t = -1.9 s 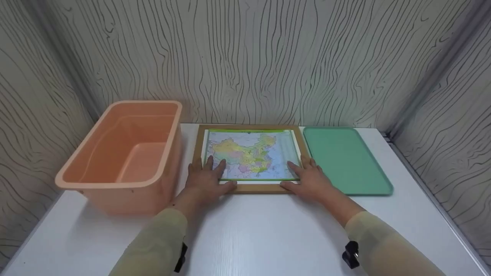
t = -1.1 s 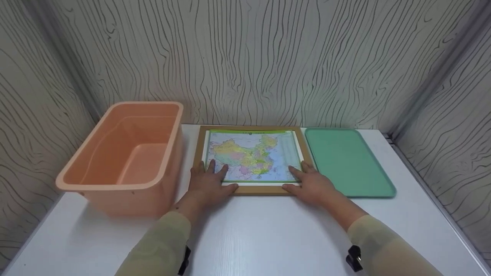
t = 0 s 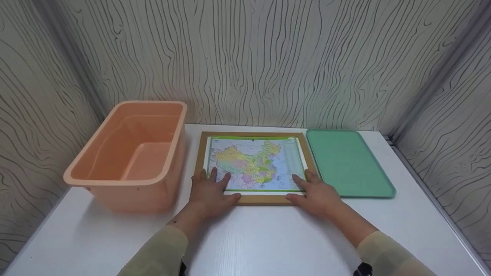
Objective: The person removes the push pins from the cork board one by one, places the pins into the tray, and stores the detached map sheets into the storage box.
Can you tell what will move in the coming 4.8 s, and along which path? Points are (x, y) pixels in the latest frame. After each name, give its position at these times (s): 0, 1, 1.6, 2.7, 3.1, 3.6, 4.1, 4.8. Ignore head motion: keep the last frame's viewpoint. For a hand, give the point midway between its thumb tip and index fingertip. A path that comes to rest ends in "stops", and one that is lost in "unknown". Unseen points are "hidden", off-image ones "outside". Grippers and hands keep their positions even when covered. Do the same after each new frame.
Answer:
wood-framed cork board: (255, 167) (257, 177) (258, 183) (260, 192) stops
green-bordered map sheet: (255, 163) (257, 173) (258, 179) (260, 188) stops
small dark push pin: (252, 140) (253, 148) (254, 152) (255, 159) stops
left hand: (240, 190) (241, 202) (242, 210) (243, 220) (243, 220) (244, 214) (251, 195) (252, 187)
right hand: (296, 191) (299, 203) (301, 211) (303, 221) stops

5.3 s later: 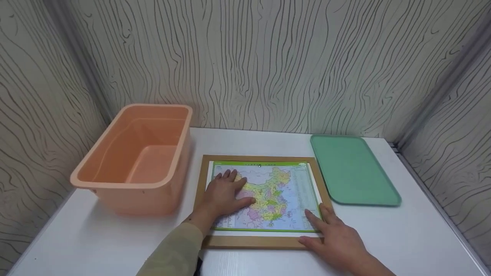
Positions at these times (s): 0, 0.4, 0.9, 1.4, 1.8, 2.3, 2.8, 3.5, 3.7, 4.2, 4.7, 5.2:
right hand: (308, 231) (309, 226) (301, 198) (290, 176) (280, 170) (274, 164) (270, 163) (265, 169) stops

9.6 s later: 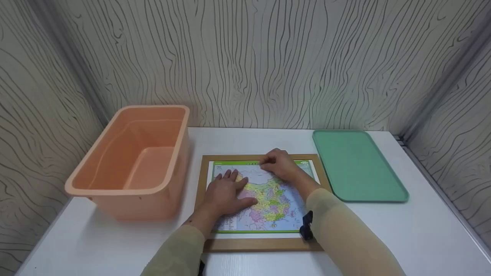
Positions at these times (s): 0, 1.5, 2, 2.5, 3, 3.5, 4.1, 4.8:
small dark push pin: (261, 164) (266, 160) (278, 154) (297, 151) (315, 152) (326, 154) (341, 156) (349, 164)
right hand: (267, 172) (271, 167) (284, 163) (304, 159) (321, 159) (333, 161) (347, 163) (354, 170)

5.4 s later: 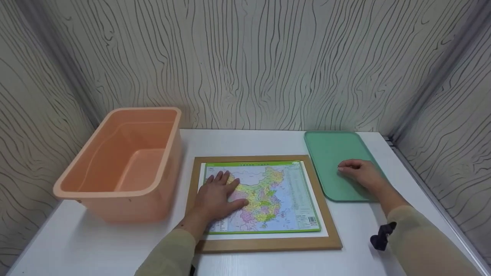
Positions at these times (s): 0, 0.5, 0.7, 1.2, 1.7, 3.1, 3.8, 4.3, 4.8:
right hand: (343, 174) (342, 176) (341, 177) (342, 176) (343, 172) (313, 162) (308, 166) (305, 170) (304, 172)

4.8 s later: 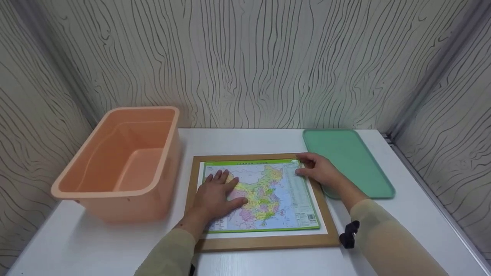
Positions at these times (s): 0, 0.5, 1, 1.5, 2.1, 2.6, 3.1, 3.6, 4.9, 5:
left hand: (248, 194) (248, 195) (248, 194) (248, 194) (249, 194) (248, 195) (248, 195) (248, 194) (253, 181) (250, 178)
right hand: (302, 170) (301, 170) (299, 171) (300, 173) (301, 178) (301, 184) (301, 183) (303, 183) (308, 178) (309, 178)

